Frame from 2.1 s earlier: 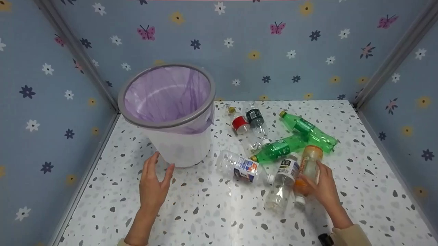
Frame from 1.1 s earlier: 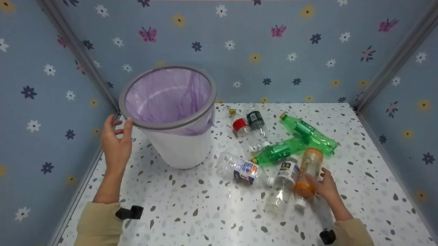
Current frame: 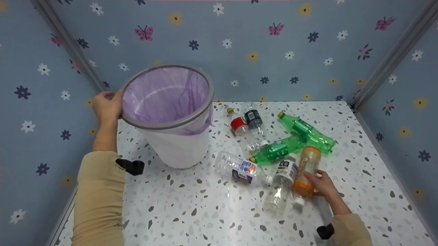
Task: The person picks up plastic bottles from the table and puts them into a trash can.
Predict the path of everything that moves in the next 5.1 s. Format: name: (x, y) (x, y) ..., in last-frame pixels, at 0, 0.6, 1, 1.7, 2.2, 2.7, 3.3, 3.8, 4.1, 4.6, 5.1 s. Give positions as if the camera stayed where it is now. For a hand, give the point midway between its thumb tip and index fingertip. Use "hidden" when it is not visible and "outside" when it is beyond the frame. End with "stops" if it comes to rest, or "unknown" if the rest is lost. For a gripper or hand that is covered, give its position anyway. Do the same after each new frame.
orange-labeled plastic bottle: (307, 174) (308, 172) (307, 168) (294, 156) (284, 146) (272, 136) (260, 122) (248, 112) (241, 104) (225, 89) (208, 76)
right hand: (306, 168) (307, 167) (306, 162) (293, 150) (283, 140) (271, 128) (257, 116) (245, 105) (238, 97) (223, 81) (206, 70)

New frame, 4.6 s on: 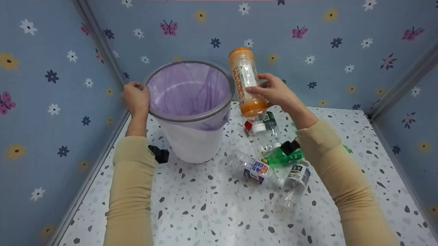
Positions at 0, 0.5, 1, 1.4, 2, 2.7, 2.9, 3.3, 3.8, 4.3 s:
orange-labeled plastic bottle: (248, 87) (232, 73) (219, 63) (212, 66) (196, 89) (191, 108) stops
right hand: (246, 80) (230, 68) (218, 59) (210, 63) (203, 71) (203, 82) (210, 86) (224, 100) (227, 130) (229, 149)

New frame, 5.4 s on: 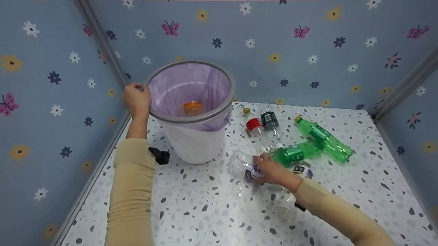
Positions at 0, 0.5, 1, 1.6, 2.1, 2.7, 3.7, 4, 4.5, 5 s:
clear bottle with blue and orange label: (252, 169) (253, 169) (253, 169) (254, 163) (256, 158) (258, 153) (254, 133) (247, 127) (234, 109) (216, 91)
right hand: (248, 166) (250, 169) (250, 167) (252, 163) (255, 158) (259, 153) (259, 135) (254, 127) (242, 109) (223, 92)

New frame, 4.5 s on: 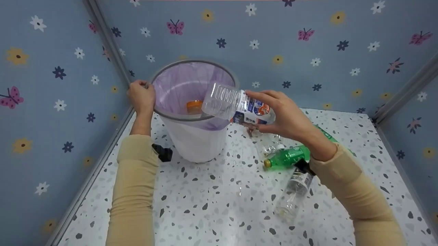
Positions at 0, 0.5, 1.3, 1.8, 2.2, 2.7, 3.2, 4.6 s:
clear bottle with blue and orange label: (241, 107) (223, 89) (199, 74) (190, 76) (188, 82) hidden hidden hidden
right hand: (246, 109) (228, 91) (203, 74) (193, 77) (189, 82) (189, 83) (195, 84) (233, 108)

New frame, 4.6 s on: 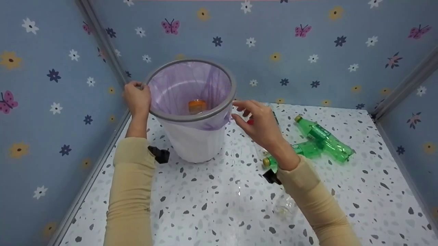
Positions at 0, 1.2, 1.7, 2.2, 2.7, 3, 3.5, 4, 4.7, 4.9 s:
clear tea bottle with black and white label: (285, 204) (285, 204) (285, 204) (285, 204) (297, 189) (297, 189) (296, 189) (299, 189) (300, 178) (299, 172)
right hand: (228, 108) (272, 141) (286, 153) (297, 160) (302, 167) (302, 168) (300, 171) (303, 174) (308, 163) (308, 159)

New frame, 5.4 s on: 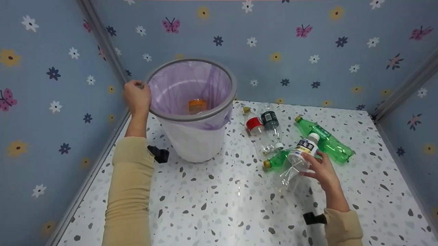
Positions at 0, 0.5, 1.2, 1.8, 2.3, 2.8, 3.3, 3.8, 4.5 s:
clear tea bottle with black and white label: (296, 163) (291, 150) (278, 131) (267, 106) (260, 86) (250, 72) (234, 67) (220, 72) (204, 77)
right hand: (305, 149) (301, 135) (289, 113) (279, 90) (273, 71) (263, 58) (245, 51) (228, 53) (205, 63)

